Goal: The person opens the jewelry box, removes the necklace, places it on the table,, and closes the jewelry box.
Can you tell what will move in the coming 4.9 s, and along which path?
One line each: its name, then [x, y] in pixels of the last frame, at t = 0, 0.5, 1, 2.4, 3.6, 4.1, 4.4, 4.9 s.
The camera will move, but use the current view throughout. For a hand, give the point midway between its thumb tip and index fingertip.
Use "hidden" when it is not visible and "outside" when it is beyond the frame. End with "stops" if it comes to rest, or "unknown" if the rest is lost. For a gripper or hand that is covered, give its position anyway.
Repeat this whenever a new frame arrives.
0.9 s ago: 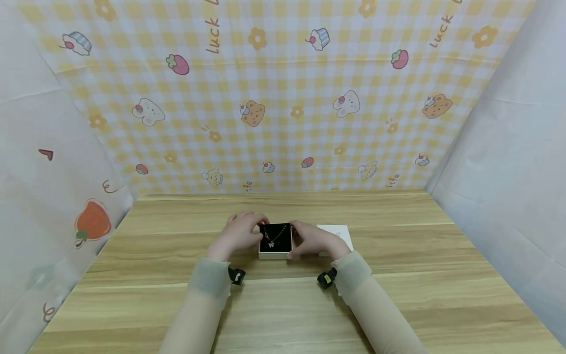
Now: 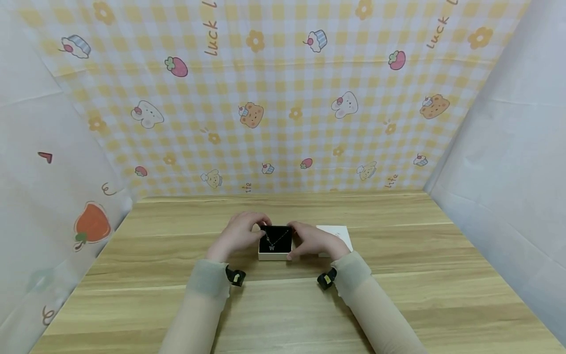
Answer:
black foam jewelry insert: [276, 239] [276, 239] [276, 240] [275, 238] [275, 223] [274, 221] stops
butterfly pendant necklace: [274, 239] [274, 241] [274, 241] [275, 239] [273, 222] [272, 219] stops
left hand: [265, 230] [265, 229] [260, 231] [258, 239] [257, 226] [257, 220] stops
right hand: [282, 243] [283, 241] [283, 241] [282, 241] [280, 245] [289, 232] [284, 229] [278, 223]

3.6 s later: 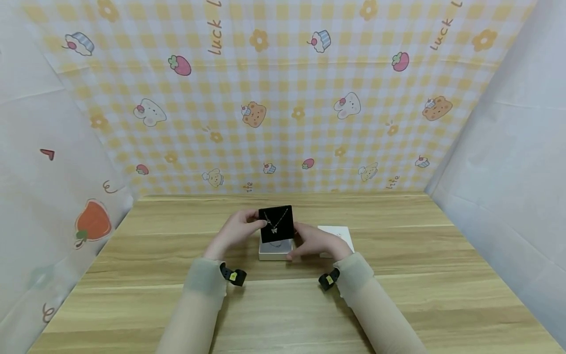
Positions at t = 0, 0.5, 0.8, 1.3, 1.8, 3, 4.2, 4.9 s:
black foam jewelry insert: [277, 223] [276, 220] [276, 219] [277, 218] [277, 219] [282, 232] [283, 239] [281, 239]
butterfly pendant necklace: [275, 222] [274, 219] [275, 217] [275, 216] [276, 218] [280, 229] [286, 231] [286, 230]
left hand: [259, 226] [259, 220] [259, 219] [260, 218] [262, 219] [268, 228] [266, 234] [265, 236]
right hand: [281, 245] [291, 232] [285, 229] [279, 223] [270, 214] [276, 207] [280, 200] [285, 197]

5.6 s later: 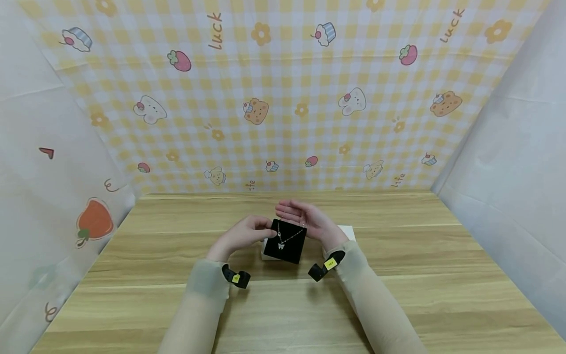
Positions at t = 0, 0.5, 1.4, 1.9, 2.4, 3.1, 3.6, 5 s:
right hand: [282, 203] [282, 203] [286, 202] [286, 201] [287, 200] [288, 199] [288, 197] [296, 193]

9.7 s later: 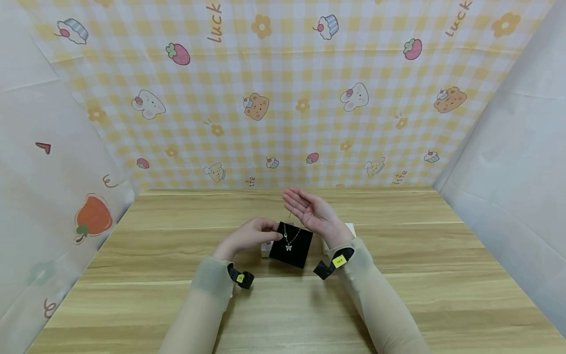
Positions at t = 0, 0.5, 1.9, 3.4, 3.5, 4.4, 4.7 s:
butterfly pendant necklace: [294, 224] [294, 226] [293, 222] [298, 216] [299, 215] [302, 213] [305, 213]
right hand: [292, 189] [292, 189] [292, 184] [295, 177] [295, 177] [299, 176] [301, 174]

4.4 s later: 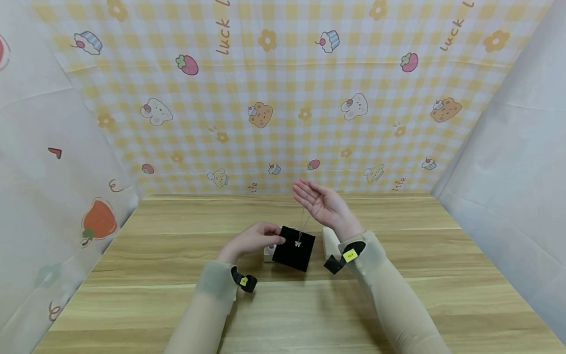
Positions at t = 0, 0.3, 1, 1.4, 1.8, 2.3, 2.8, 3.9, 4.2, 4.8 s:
black foam jewelry insert: [294, 249] [294, 249] [294, 250] [293, 249] [293, 249] [293, 249] [293, 249] [284, 240] stops
butterfly pendant necklace: [304, 217] [307, 216] [311, 213] [313, 210] [318, 206] [319, 208] [319, 208] [313, 224] [311, 228] [309, 230]
left hand: [277, 244] [278, 244] [277, 244] [276, 245] [275, 244] [275, 244] [275, 244] [264, 236] stops
right hand: [302, 181] [304, 179] [309, 176] [310, 174] [315, 171] [316, 173] [316, 174] [309, 194] [306, 199] [304, 203]

